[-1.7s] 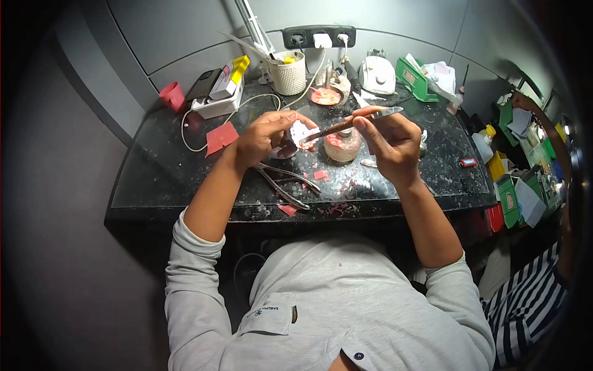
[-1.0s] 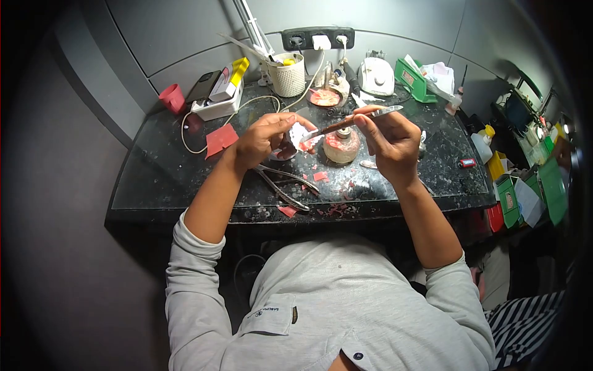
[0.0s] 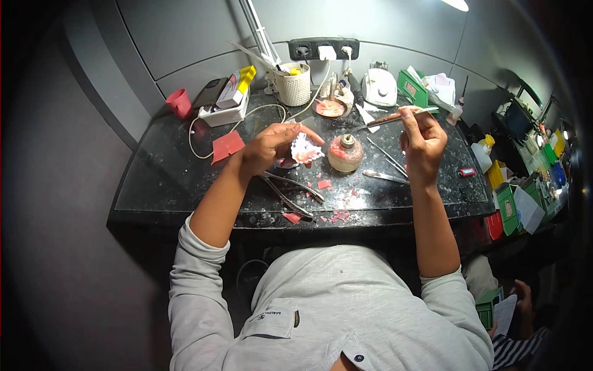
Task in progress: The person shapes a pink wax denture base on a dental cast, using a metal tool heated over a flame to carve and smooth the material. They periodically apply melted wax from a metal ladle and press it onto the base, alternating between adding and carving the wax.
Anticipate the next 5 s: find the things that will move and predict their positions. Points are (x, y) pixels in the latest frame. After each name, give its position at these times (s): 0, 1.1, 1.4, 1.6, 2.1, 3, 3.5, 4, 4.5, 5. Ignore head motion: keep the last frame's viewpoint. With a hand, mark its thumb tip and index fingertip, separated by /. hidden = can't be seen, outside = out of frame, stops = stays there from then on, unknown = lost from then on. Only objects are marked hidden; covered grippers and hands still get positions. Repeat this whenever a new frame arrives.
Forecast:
white dental cast with pink wax: (306, 149) (301, 153) (305, 155) (305, 153) (299, 142) (298, 131) (293, 125) (297, 125) (300, 122) (305, 126)
wax knife with wooden handle: (391, 118) (396, 124) (395, 121) (391, 118) (390, 118) (372, 104) (388, 107) (392, 123) stops
left hand: (299, 123)/(317, 142) (298, 122)/(320, 146) (301, 128)/(319, 146) (300, 129)/(317, 145) (290, 118)/(307, 132) (286, 114)/(304, 118) (280, 112)/(297, 113) (286, 121)/(299, 113) (294, 125)/(305, 103) (312, 138)/(310, 109)
right hand: (404, 109)/(401, 108) (406, 110)/(403, 114) (405, 110)/(401, 114) (406, 110)/(400, 108) (404, 111)/(399, 108) (383, 99)/(382, 98) (402, 102)/(399, 105) (407, 113)/(403, 116) stops

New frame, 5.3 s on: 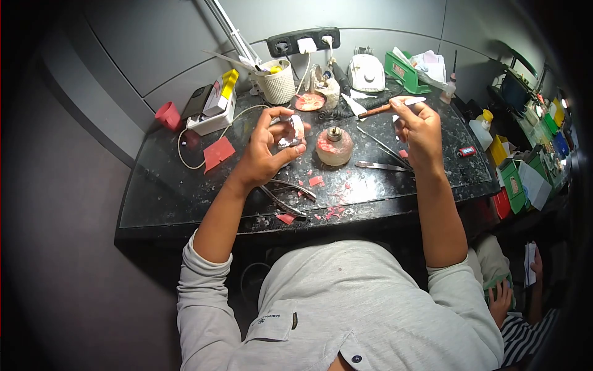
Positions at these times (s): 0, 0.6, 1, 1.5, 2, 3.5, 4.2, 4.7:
white dental cast with pink wax: (294, 133) (303, 144) (307, 145) (308, 146) (309, 151) (309, 153) (308, 152) (303, 145)
wax knife with wooden handle: (380, 109) (358, 120) (357, 121) (356, 121) (354, 125) (353, 124) (357, 123) (382, 109)
left hand: (304, 147)/(295, 109) (313, 162)/(306, 128) (314, 163)/(308, 129) (315, 168)/(312, 129) (310, 168)/(314, 131) (313, 166)/(317, 138) (311, 166)/(315, 140) (298, 159)/(309, 128)
right hand: (394, 98)/(392, 100) (373, 108)/(370, 107) (371, 112)/(367, 108) (373, 112)/(368, 108) (369, 112)/(365, 111) (370, 111)/(364, 110) (374, 112)/(368, 111) (394, 98)/(392, 101)

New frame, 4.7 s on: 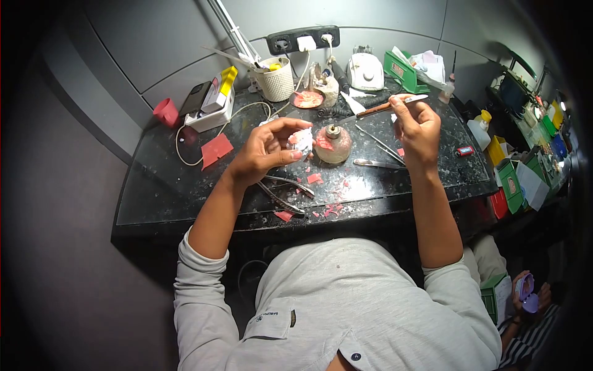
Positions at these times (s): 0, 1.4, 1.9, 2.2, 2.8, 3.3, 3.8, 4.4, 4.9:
wax knife with wooden handle: (382, 108) hidden (357, 121) (355, 121) stops
left hand: (297, 156)/(308, 125) (305, 163)/(308, 127) (304, 164)/(309, 128) (306, 163)/(310, 128) (308, 155)/(301, 120) (306, 145)/(295, 116) (307, 145)/(296, 115) (307, 145)/(297, 116) (311, 149)/(300, 117)

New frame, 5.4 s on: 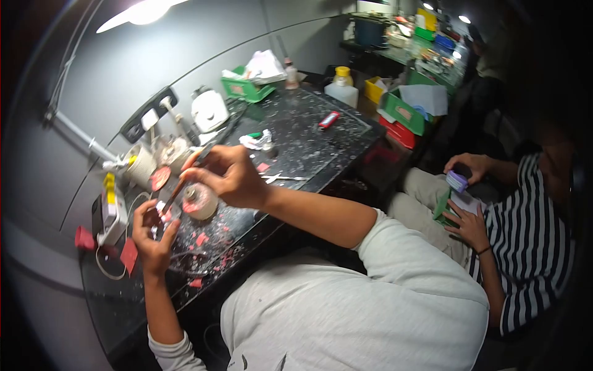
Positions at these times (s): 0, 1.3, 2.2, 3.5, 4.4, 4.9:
white dental cast with pink wax: (164, 219) (166, 221) (157, 215) (168, 227) (174, 238) (163, 230)
wax knife with wooden handle: (183, 180) (195, 161) (191, 162) (179, 182) (180, 196) (208, 155)
left hand: (175, 220)/(157, 199) (174, 227)/(160, 200) (162, 227)/(155, 202) (172, 237)/(171, 211) (176, 251)/(174, 210) (171, 239)/(166, 209)
right hand: (192, 172)/(190, 167) (199, 157)/(199, 155) (209, 140)/(208, 140) (197, 153)/(194, 153) (191, 165)/(190, 167) (205, 143)/(204, 147)

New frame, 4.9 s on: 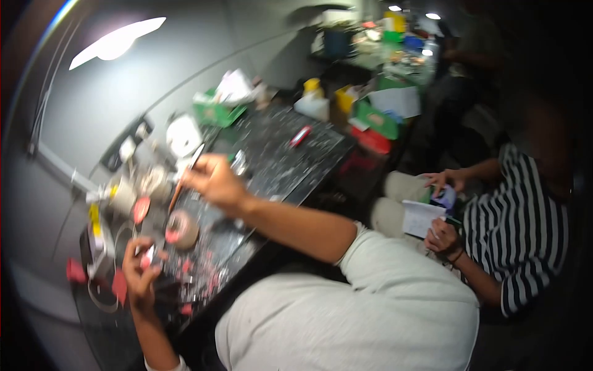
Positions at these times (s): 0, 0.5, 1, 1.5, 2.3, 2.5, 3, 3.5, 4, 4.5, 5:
white dental cast with pink wax: (148, 259) (149, 255) (145, 253) (145, 255) (132, 247) (134, 255) (166, 288) (166, 291) (167, 293) (162, 290) (164, 287)
wax knife with wooden handle: (183, 184) (187, 199) (196, 219) (178, 232) stops
flat steel wax carver: (249, 201) (249, 201) (249, 201) (252, 200) (273, 95) (250, 144) (263, 253) (269, 260) (268, 261) (259, 253) (261, 254)
left hand: (156, 267)/(149, 238) (158, 261)/(151, 239) (154, 257)/(147, 239) (153, 258)/(148, 241) (138, 256)/(127, 225) (149, 261)/(129, 243) (180, 285)/(162, 266) (166, 294)/(163, 273) (165, 296)/(162, 273) (156, 299)/(151, 267) (155, 292)/(157, 263)
right hand: (179, 172)/(179, 176) (179, 182)/(185, 183) (211, 177)/(221, 177) (247, 199)/(241, 197) (230, 134)/(222, 132) (191, 190)/(188, 189) (180, 284)/(163, 279) (185, 292)/(168, 288) (185, 291)/(170, 289) (183, 281)/(168, 278) (179, 280)/(166, 275)

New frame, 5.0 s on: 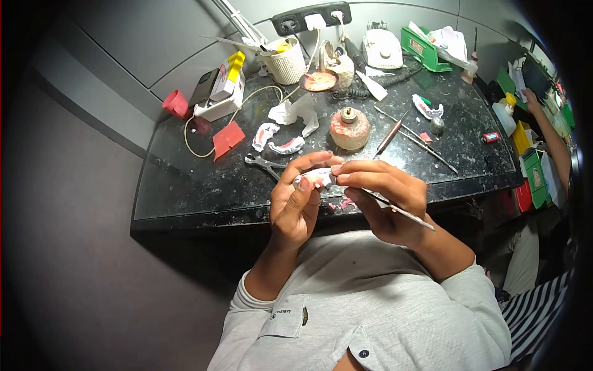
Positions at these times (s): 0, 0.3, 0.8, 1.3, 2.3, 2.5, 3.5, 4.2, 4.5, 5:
white dental cast with pink wax: (315, 179) (313, 195) (310, 198) (308, 198) (308, 194) (309, 194) (314, 185) (309, 178) stops
flat steel wax carver: (386, 203) (387, 218) (383, 235) (382, 229) (378, 215) (380, 215) (413, 181) (400, 183) (371, 213) (372, 215)
left hand: (302, 178)/(321, 149) (296, 196)/(313, 167) (317, 215)/(314, 180) (316, 211)/(312, 180) (314, 205)/(312, 179) (315, 205)/(312, 179) (309, 188)/(315, 168) (288, 174)/(314, 156) (303, 173)/(317, 157) (305, 175)/(321, 164)
right hand: (350, 186)/(346, 173) (344, 202)/(342, 190) (338, 217)/(332, 207) (336, 214)/(332, 201) (337, 207)/(336, 199) (339, 207)/(336, 200) (383, 166)/(373, 155) (362, 168)/(359, 158) (338, 195)/(334, 183) (338, 196)/(333, 184)

